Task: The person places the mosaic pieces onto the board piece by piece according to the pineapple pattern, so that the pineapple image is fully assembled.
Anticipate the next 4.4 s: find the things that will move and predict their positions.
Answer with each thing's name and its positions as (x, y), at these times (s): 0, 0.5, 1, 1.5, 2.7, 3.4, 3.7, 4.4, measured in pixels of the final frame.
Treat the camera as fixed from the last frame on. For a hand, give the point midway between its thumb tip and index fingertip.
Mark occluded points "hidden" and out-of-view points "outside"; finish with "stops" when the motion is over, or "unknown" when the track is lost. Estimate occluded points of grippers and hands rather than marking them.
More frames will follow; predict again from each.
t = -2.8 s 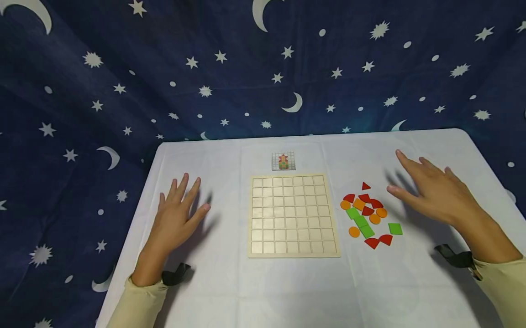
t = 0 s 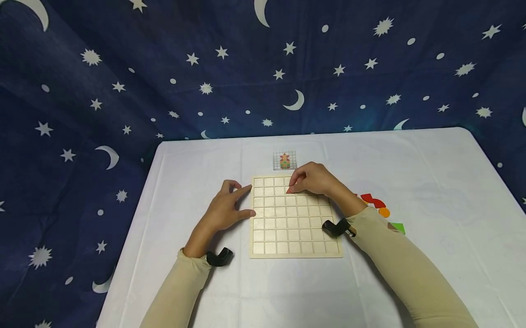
orange square tile: hidden hidden hidden hidden (363, 202) (329, 190) (307, 194) (291, 199)
right hand: (292, 189) (294, 190) (294, 192) (316, 182) (365, 204) (332, 189) (311, 193) (296, 198)

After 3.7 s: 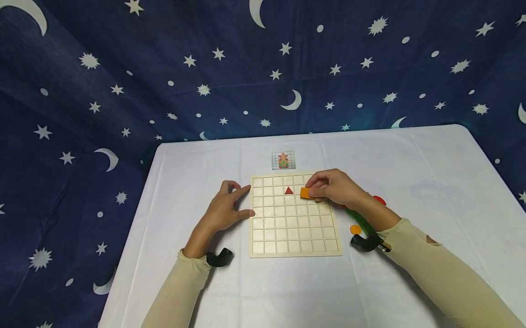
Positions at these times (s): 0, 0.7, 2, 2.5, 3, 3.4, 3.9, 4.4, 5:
orange square tile: (305, 193) (289, 199) stops
red quarter-circle tile: (349, 195) (349, 195) (349, 195) (349, 195) (348, 195) (346, 191) (322, 191) (302, 197) (301, 199)
right hand: (309, 192) (294, 198) (301, 194) (340, 186) (352, 197) (347, 194) (323, 192) (307, 197) (304, 198)

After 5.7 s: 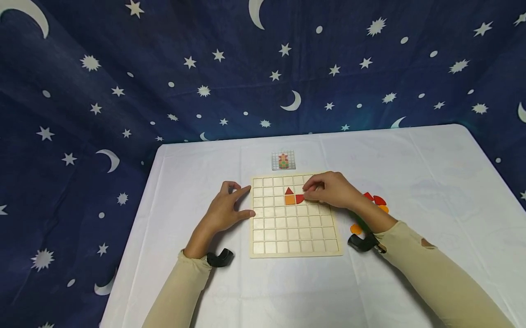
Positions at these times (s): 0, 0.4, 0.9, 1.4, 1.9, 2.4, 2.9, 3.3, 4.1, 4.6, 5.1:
red quarter-circle tile: (369, 196) (369, 196) (366, 197) (363, 194) (319, 188) (283, 195) (278, 199) stops
right hand: (307, 194) (347, 187) (367, 197) (366, 196) (320, 186) (284, 195) (280, 200) (282, 199) (293, 191) (336, 192) (351, 205)

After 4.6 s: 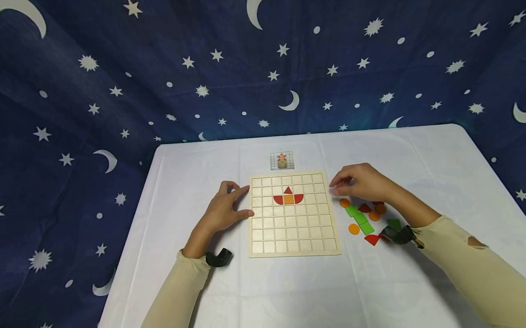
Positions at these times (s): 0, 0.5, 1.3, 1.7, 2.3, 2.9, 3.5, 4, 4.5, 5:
orange circle tile: (344, 203) (344, 203) (344, 203) (342, 204) (342, 204) (325, 203) (303, 206) (292, 206) stops
right hand: (335, 192) (349, 205) (347, 204) (345, 205) (343, 206) (324, 204) (304, 206) (294, 206) (291, 209) (293, 210)

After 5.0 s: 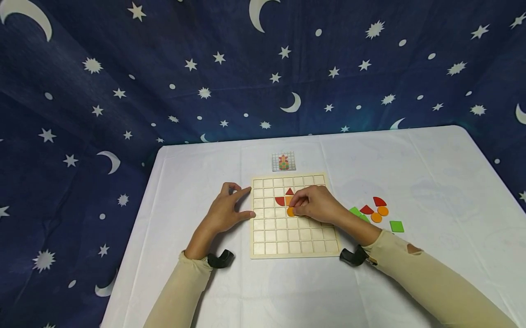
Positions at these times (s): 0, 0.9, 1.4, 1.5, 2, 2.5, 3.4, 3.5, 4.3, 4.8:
red quarter-circle tile: (379, 201) (379, 201) (379, 201) (379, 201) (379, 201) (379, 201) (378, 200) (378, 200) (363, 192) (333, 200)
right hand: (294, 212) (295, 212) (298, 208) (302, 205) (341, 196) (375, 208) (380, 203) (381, 203) (365, 195) (335, 201)

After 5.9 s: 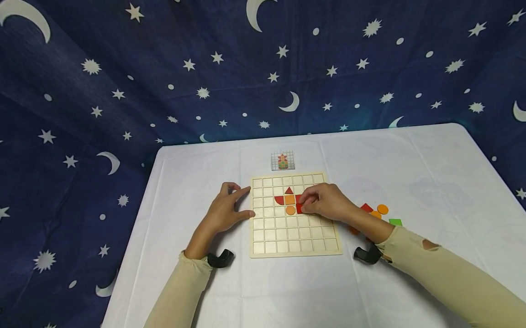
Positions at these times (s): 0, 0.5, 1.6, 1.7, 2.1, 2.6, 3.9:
red quarter-circle tile: (367, 207) (367, 207) (367, 207) (367, 207) (367, 207) (367, 207) (357, 202)
right hand: (303, 208) (305, 211) (307, 213) (308, 212) (329, 202) (357, 203) (356, 206)

